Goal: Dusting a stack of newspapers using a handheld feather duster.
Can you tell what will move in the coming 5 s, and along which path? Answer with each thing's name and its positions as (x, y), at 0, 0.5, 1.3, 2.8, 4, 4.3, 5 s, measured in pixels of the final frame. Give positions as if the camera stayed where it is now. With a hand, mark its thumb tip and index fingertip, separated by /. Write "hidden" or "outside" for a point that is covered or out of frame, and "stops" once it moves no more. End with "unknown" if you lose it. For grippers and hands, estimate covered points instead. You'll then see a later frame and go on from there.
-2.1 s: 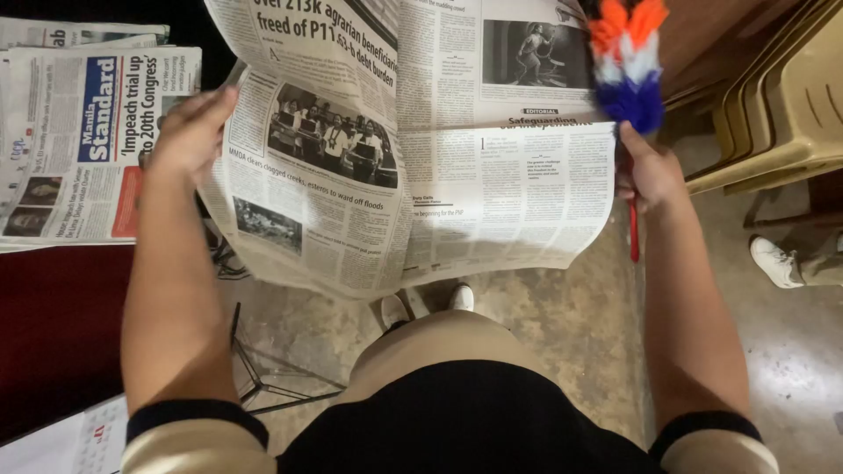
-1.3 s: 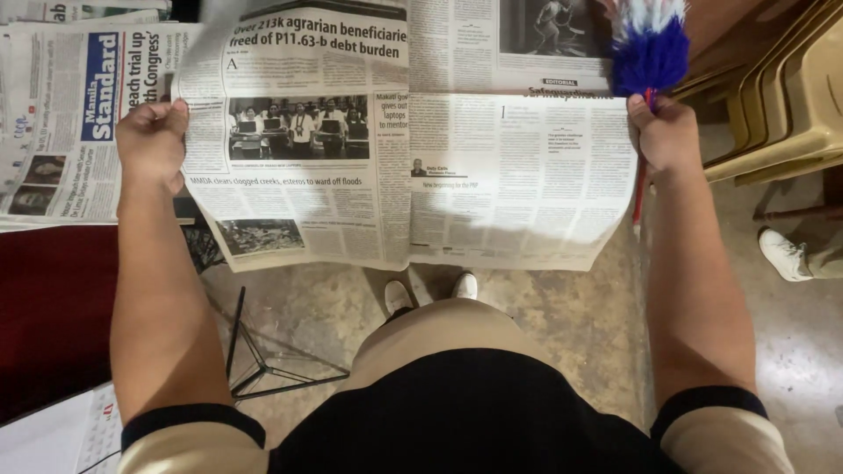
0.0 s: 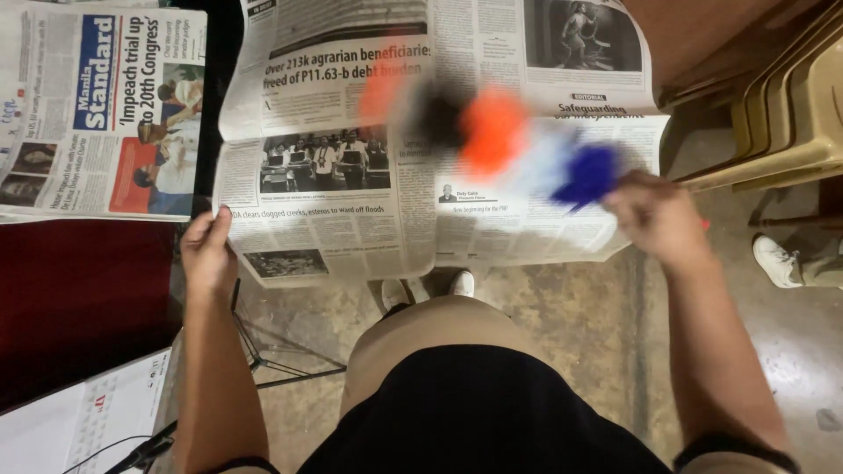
multicolored feather duster with red handle: (537, 154) (481, 76) (581, 130) (648, 153) (645, 175) (645, 174) (630, 177)
open newspaper: (435, 126) (434, 127) (430, 126) (418, 83) (393, 79) stops
left hand: (221, 214)/(228, 212) (205, 200)/(215, 205) (203, 204)/(207, 204) (211, 119)/(199, 109) (571, 256)/(592, 245) (570, 274)/(575, 264) (573, 282)/(584, 268)
right hand: (605, 195)/(616, 213) (572, 95)/(573, 78) (625, 195)/(634, 196) (645, 225)/(646, 238) (613, 262)/(621, 274) (586, 259)/(607, 273) (625, 244)/(608, 267)

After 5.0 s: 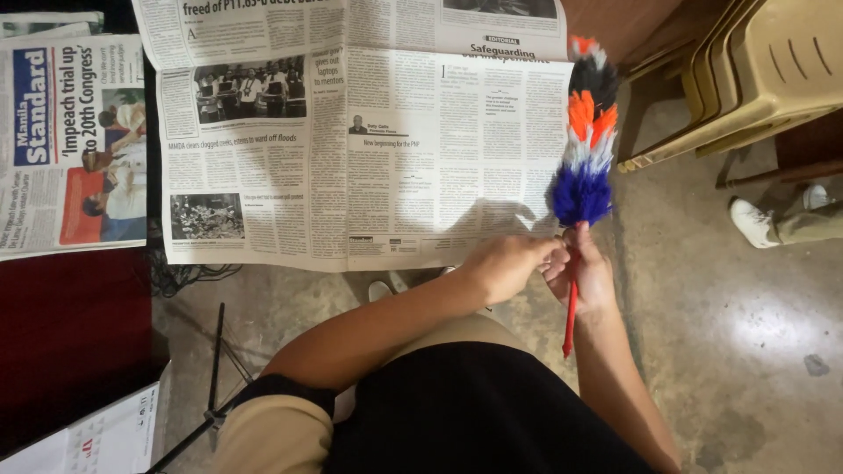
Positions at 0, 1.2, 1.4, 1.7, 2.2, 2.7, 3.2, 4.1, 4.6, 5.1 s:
multicolored feather duster with red handle: (587, 157) (630, 161) (631, 161) (635, 167) (572, 131) (474, 137) (484, 145) (487, 163) (438, 176) (438, 157)
open newspaper: (346, 84) (348, 91) (350, 92) (353, 91) (336, 99) (328, 103) (338, 108) (357, 107) stops
left hand: (547, 266)/(556, 251) (523, 244)/(522, 234) (532, 253)/(519, 247) (520, 219)/(506, 227) (378, 145)/(394, 147) (161, 180)/(158, 153) (126, 276)/(142, 251) (162, 275)/(168, 274) (167, 282)/(175, 281) (173, 284)/(178, 284)
right hand: (591, 222)/(579, 246) (577, 220)/(581, 229) (575, 222)/(584, 242) (587, 218)/(581, 226) (561, 216)/(540, 222) (508, 215)/(510, 229) (529, 222)/(527, 219) (552, 217)/(549, 217) (525, 214)/(511, 192) (526, 199)/(512, 191)

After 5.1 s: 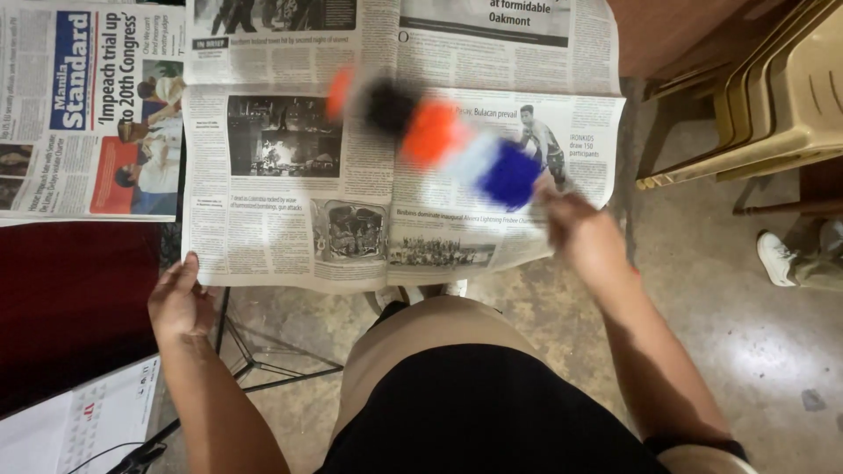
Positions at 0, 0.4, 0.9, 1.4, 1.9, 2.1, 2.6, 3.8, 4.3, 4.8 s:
multicolored feather duster with red handle: (470, 158) (495, 127) (692, 175) (673, 186) (683, 172) (681, 169) (680, 168) (670, 170) (685, 124) (679, 113)
left hand: (187, 258)/(192, 258) (177, 265)/(163, 261) (410, 255)/(399, 240) (503, 282)/(489, 282) (504, 293)/(502, 286) (498, 293)/(502, 286) (504, 289)/(503, 281) (233, 261)/(243, 246) (126, 197)/(157, 184) (188, 134)/(186, 120)
right hand: (555, 210)/(542, 201) (560, 209)/(555, 218) (605, 203)/(607, 216) (593, 250)/(618, 270) (613, 243)/(629, 262) (620, 240)/(624, 259) (625, 249)/(622, 249) (596, 248)/(615, 265) (621, 203)/(622, 207) (608, 190)/(627, 209)

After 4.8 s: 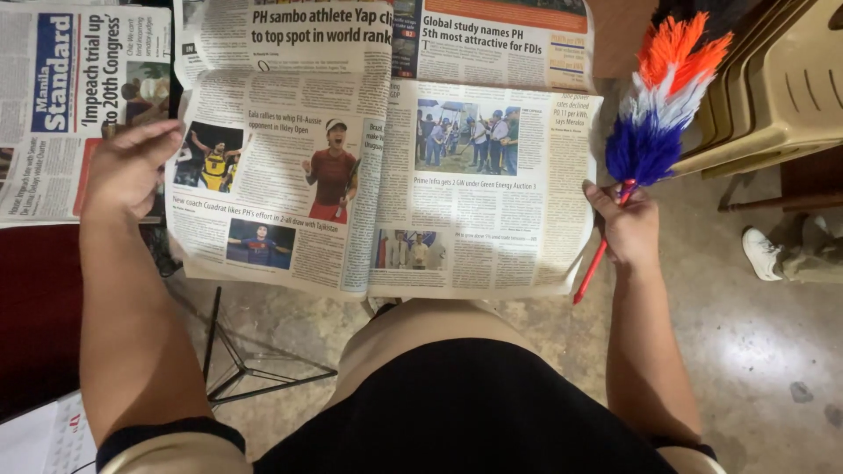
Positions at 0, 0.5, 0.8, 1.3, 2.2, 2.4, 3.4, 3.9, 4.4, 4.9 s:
multicolored feather duster with red handle: (659, 112) (690, 113) (692, 111) (439, 169) (633, 67) (633, 134) (625, 139) (625, 144) (626, 138) (632, 155)
open newspaper: (389, 95) (379, 94) (382, 95) (383, 100) (389, 97) (389, 98) (358, 90) (362, 91) stops
left hand: (176, 138)/(174, 125) (150, 162)/(144, 143) (165, 178)/(159, 154) (186, 150)/(183, 161) (193, 147)/(175, 148) (363, 196)/(354, 193) (559, 287)/(555, 295) (548, 279)/(559, 277) (555, 270)/(556, 266) (547, 285)/(552, 281)
right hand: (593, 188)/(612, 207) (604, 184)/(618, 203) (606, 186)/(612, 197) (505, 211)/(525, 215) (615, 149)/(604, 160) (600, 193)/(597, 197) (570, 241)/(595, 244) (584, 229)/(597, 243) (576, 236)/(603, 243) (587, 233)/(600, 247)

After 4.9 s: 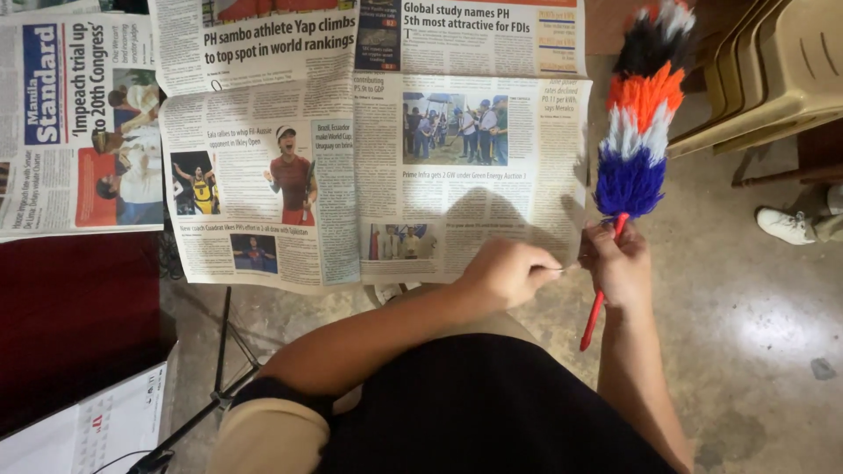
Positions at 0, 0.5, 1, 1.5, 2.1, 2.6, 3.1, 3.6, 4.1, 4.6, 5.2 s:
multicolored feather duster with red handle: (636, 138) (619, 144) (622, 145) (623, 143) (610, 152) (612, 147) (614, 147) (628, 147) (630, 158) (595, 142) (513, 148)
open newspaper: (354, 90) (351, 96) (351, 99) (355, 98) (353, 97) (352, 96) (356, 99) (353, 100) (363, 102) (361, 113) (360, 110)
left hand: (551, 278)/(556, 274) (547, 273)/(546, 252) (548, 273)/(542, 252) (549, 258)/(546, 246) (542, 263)/(536, 234) (545, 262)/(540, 237) (545, 258)/(542, 234) (523, 222)/(525, 215) (358, 163)/(374, 148) (253, 209)/(277, 203) (110, 264)/(112, 248)
right hand: (591, 222)/(605, 236) (582, 229)/(597, 244) (586, 228)/(597, 244) (571, 234)/(594, 248) (550, 238)/(581, 248) (550, 242)/(582, 249) (554, 243)/(586, 250) (567, 243)/(594, 252) (575, 250)/(597, 253) (572, 231)/(564, 246) (543, 232)/(538, 232)

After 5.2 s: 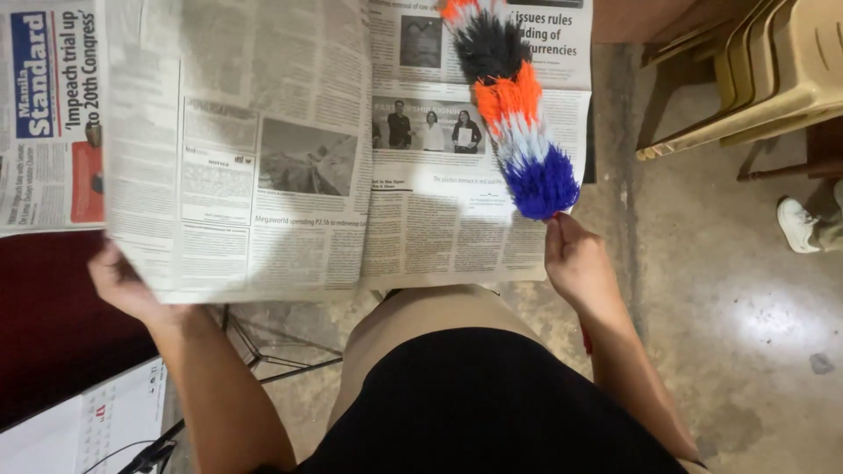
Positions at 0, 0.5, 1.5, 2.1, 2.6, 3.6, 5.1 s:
multicolored feather duster with red handle: (523, 142) (531, 146) (531, 148) (448, 131) (624, 140) (676, 127) (631, 144)
open newspaper: (369, 103) (368, 90) (364, 90) (372, 95) (361, 93) (360, 88) (364, 95)
left hand: (117, 253)/(119, 237) (173, 222)/(177, 233) (171, 128)/(168, 141) (184, 133)/(178, 141) (194, 128)/(180, 125) (518, 274)/(520, 262) (543, 250)/(537, 239)
right hand: (552, 228)/(547, 227) (556, 231)/(551, 231) (568, 226)/(570, 209) (525, 192)/(528, 176) (588, 209)/(589, 208) (614, 206)/(610, 221) (566, 229)/(565, 223)

